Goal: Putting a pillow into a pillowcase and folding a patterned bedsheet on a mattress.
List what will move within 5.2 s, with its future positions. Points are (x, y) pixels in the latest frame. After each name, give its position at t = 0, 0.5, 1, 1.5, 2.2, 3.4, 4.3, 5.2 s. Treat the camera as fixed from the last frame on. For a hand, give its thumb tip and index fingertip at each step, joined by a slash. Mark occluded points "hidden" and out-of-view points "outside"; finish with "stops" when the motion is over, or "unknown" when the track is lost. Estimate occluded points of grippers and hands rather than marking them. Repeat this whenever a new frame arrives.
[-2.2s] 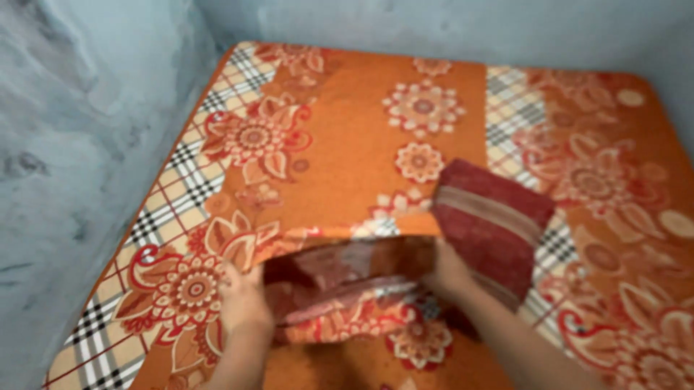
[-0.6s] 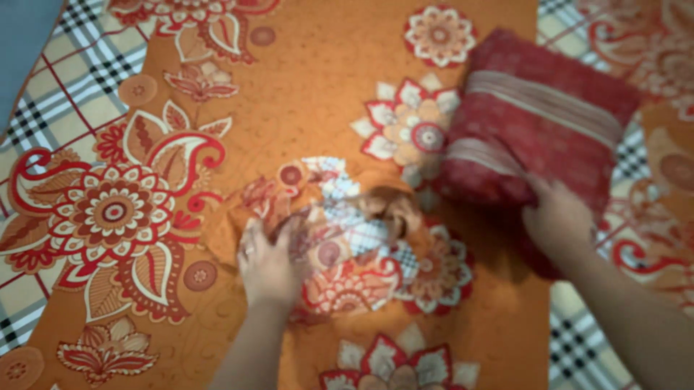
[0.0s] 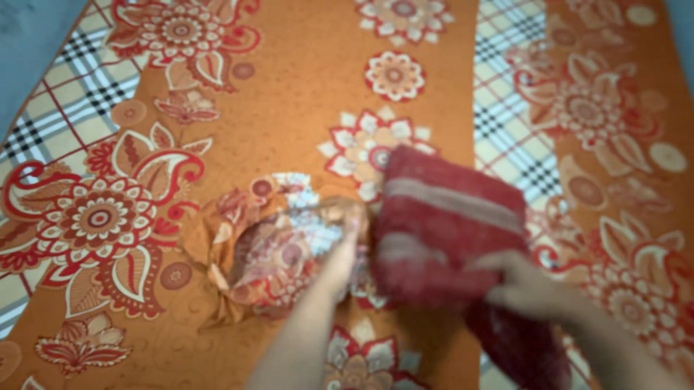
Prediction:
red striped pillow: (461, 251) (439, 281) (438, 291) (439, 288) (342, 287) (337, 285) (350, 294) (350, 318)
orange floral pillowcase: (280, 249) (280, 249) (280, 249) (280, 249) (280, 249) (250, 182) (240, 195) (254, 206)
left hand: (354, 220)/(362, 234) (393, 244)/(386, 232) (398, 213)/(379, 203) (410, 202)/(389, 198) (258, 245)/(230, 240) (233, 237)/(227, 235) (235, 214)/(220, 213) (303, 222)/(311, 206)
right hand: (489, 296)/(464, 279) (434, 338)/(421, 314) (504, 211)/(506, 212) (513, 231)/(505, 226) (372, 216)/(370, 204) (270, 246)/(292, 192) (328, 243)/(324, 233) (312, 241)/(310, 230)

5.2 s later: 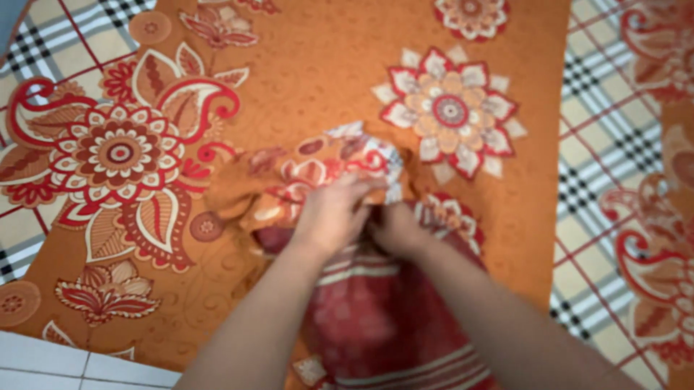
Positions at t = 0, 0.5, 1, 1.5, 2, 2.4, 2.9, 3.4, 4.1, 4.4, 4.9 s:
red striped pillow: (390, 303) (413, 268) (392, 278) (387, 256) (363, 255) (351, 265) (357, 267) (362, 275) (365, 273) (369, 260) (351, 256)
orange floral pillowcase: (314, 179) (346, 153) (347, 156) (337, 147) (335, 123) (333, 135) (341, 138) (337, 135) (356, 141) (353, 135) (348, 134)
left hand: (370, 204)/(382, 185) (276, 213)/(275, 197) (294, 211)/(275, 208) (309, 247)/(295, 223) (302, 263)/(300, 248) (294, 199)/(267, 183) (402, 183)/(406, 144) (414, 169)/(410, 170) (432, 217)/(434, 207) (346, 205)/(356, 186) (286, 190)/(265, 171)
right hand: (364, 220)/(362, 206) (416, 167)/(416, 164) (326, 256)/(370, 190) (418, 144)/(416, 138) (367, 152)/(392, 131) (348, 210)/(366, 184) (422, 220)/(431, 205) (393, 212)/(392, 209) (394, 177)/(389, 174) (402, 190)/(404, 180) (333, 246)/(345, 198)

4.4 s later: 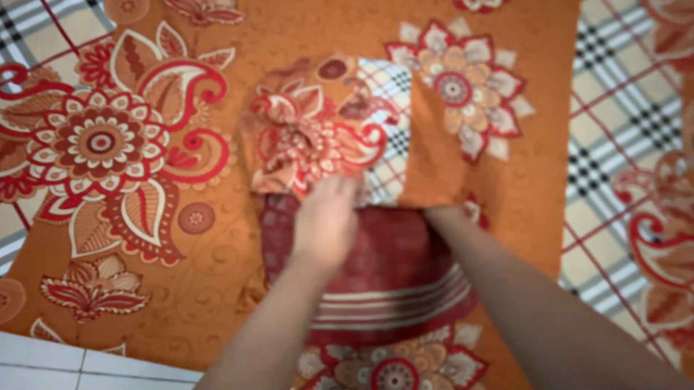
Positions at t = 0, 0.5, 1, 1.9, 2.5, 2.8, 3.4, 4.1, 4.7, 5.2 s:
red striped pillow: (374, 260) (355, 261) (376, 253) (368, 262) (361, 272) (365, 266) (356, 216) (343, 170) (358, 124) (349, 83)
orange floral pillowcase: (352, 132) (348, 130) (351, 121) (343, 136) (349, 145) (357, 141) (331, 111) (301, 94) (285, 96) (329, 177)
left hand: (347, 207)/(357, 186) (283, 191)/(259, 172) (283, 187)/(284, 174) (292, 234)/(280, 210) (276, 252)/(259, 238) (294, 252)/(269, 242) (234, 207)/(263, 190) (227, 234)/(219, 240) (286, 207)/(245, 189) (304, 129)/(280, 112)
right hand: (406, 185)/(408, 174) (335, 251)/(346, 199) (348, 200)/(355, 197) (395, 191)/(397, 184) (444, 216)/(446, 192) (454, 215)/(460, 208) (475, 194)/(416, 199) (405, 142)/(404, 168) (451, 90)/(424, 79) (398, 133)/(374, 151)

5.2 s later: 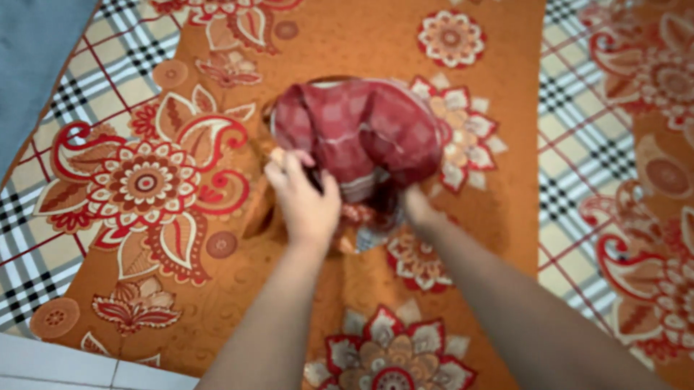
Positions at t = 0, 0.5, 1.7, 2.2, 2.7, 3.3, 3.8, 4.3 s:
red striped pillow: (358, 135) (357, 142) (365, 181) (374, 207) (356, 200) (395, 244) (391, 242) (382, 244)
orange floral pillowcase: (342, 211) (343, 219) (355, 209) (361, 201) (362, 215) (360, 220) (358, 222) (359, 227)
left hand: (322, 173)/(304, 161) (329, 171)/(316, 162) (321, 241)/(320, 235) (323, 256)/(319, 247) (296, 225)/(292, 217) (328, 243)/(291, 235) (422, 265)/(430, 240) (436, 263)/(443, 252)
right hand: (400, 173)/(381, 189) (393, 197)/(383, 201) (417, 250)/(428, 175) (456, 248)/(449, 241) (460, 195)/(460, 198) (471, 251)/(467, 249) (458, 266)/(463, 252) (467, 305)/(456, 284)

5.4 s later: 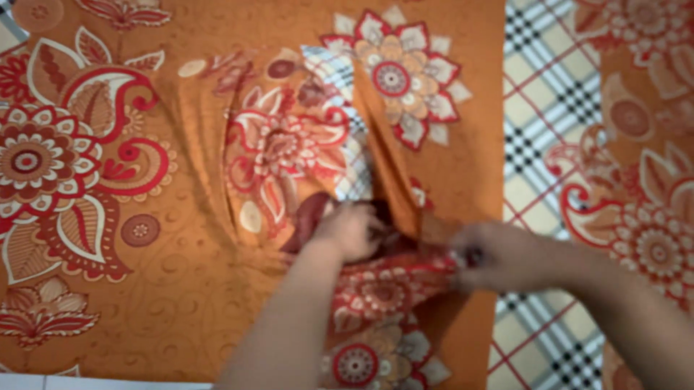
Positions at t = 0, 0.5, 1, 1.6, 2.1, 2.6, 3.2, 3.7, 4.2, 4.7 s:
orange floral pillowcase: (320, 206) (319, 201) (328, 199) (335, 202) (330, 200) (436, 149) (476, 141) (484, 146) (494, 147) (560, 216)
left hand: (374, 244)/(375, 230) (320, 235)/(304, 238) (257, 242)/(215, 221) (213, 240)/(215, 245) (273, 202)/(279, 212) (504, 119)/(489, 119) (414, 197)/(400, 199) (440, 255)/(428, 262) (437, 139)/(389, 141) (455, 134)/(417, 116)
right hand: (458, 282)/(465, 273) (420, 182)/(420, 177) (452, 197)/(448, 200) (466, 173)/(469, 184) (325, 247)/(348, 213) (521, 188)/(517, 155) (572, 194)/(568, 184) (544, 257)/(523, 258) (528, 233)/(522, 228) (666, 301)/(658, 299)

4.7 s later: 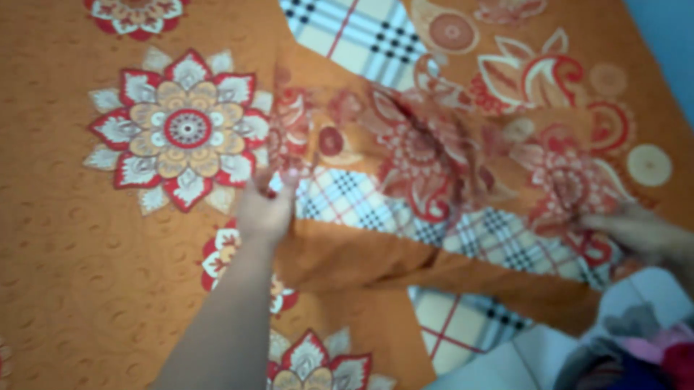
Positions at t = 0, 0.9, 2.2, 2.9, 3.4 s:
orange floral pillowcase: (439, 195) (412, 175) (469, 160) (647, 150) (518, 182)
left hand: (287, 172)/(244, 168) (217, 159)/(210, 159) (332, 33)/(296, 37) outside outside
right hand: (577, 222)/(574, 217) (474, 236)/(481, 237) (620, 211)/(586, 214) outside (632, 234)/(582, 223)

